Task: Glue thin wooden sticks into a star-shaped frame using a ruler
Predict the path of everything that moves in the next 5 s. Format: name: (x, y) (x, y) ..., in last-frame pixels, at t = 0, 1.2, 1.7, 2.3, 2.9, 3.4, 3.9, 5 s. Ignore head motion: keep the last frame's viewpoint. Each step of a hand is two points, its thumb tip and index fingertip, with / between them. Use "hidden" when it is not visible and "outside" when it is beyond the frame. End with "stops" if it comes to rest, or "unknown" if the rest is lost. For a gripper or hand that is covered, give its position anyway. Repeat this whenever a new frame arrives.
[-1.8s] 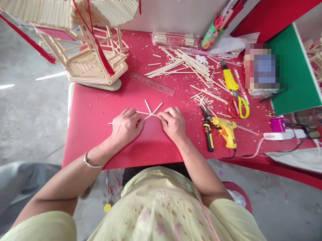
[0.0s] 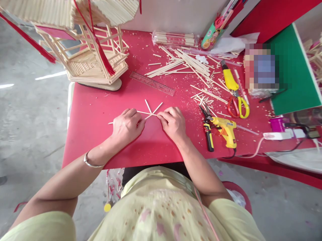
left hand: (143, 119)/(138, 124) (143, 119)/(138, 124) (143, 119)/(138, 124) (144, 119)/(138, 124) (142, 121)/(136, 124) (134, 115)/(133, 120) (132, 118)/(132, 120) (133, 122)/(132, 123)

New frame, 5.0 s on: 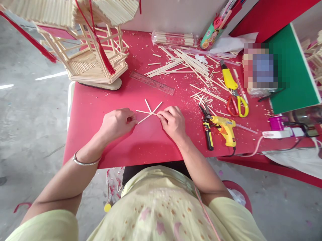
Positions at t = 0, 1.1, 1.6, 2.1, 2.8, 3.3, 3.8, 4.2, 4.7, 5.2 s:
clear plastic ruler: (153, 83) (153, 83) (153, 83) (151, 84) (140, 133) (130, 136) (129, 139) (132, 140) stops
left hand: (133, 121)/(132, 122) (134, 122)/(132, 123) (132, 116)/(130, 118) (129, 109)/(127, 111) (123, 118)/(122, 118) (115, 103)/(114, 112) (124, 112)/(121, 111) (127, 113)/(127, 111) (129, 113)/(130, 110) (130, 114)/(132, 111)
right hand: (158, 115)/(158, 116) (158, 115)/(158, 115) (160, 113)/(159, 111) (165, 94)/(171, 90) (156, 151)/(159, 151) (141, 153)/(146, 153) (133, 169)/(131, 153) (134, 168)/(134, 154) (133, 169)/(135, 154) (133, 170)/(136, 156)

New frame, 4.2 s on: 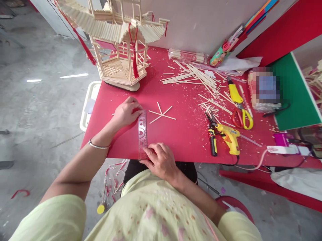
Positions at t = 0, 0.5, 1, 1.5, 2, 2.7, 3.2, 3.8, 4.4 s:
left hand: (141, 111)/(141, 110) (143, 112)/(144, 110) (144, 113)/(145, 111) (144, 114)/(145, 111) (144, 114)/(145, 111) stops

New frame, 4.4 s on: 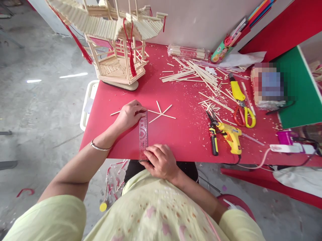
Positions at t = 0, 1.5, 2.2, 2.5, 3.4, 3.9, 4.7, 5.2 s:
right hand: (141, 163)/(144, 152) (154, 133)/(151, 130) (152, 124)/(149, 122) (147, 137)/(145, 131) (140, 156)/(140, 145) (141, 153)/(140, 143) (156, 127)/(150, 121) (155, 127)/(150, 122)

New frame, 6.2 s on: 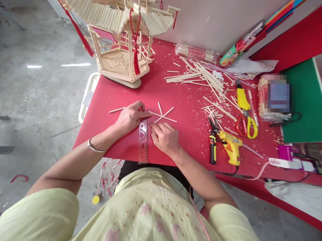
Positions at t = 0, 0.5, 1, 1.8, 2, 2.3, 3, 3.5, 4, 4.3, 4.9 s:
left hand: (144, 114)/(151, 115) (143, 114)/(151, 114) (142, 113)/(150, 112) (143, 113)/(151, 109) (143, 113)/(151, 109) (145, 114)/(151, 110) (145, 113)/(149, 108) (143, 115)/(149, 110) stops

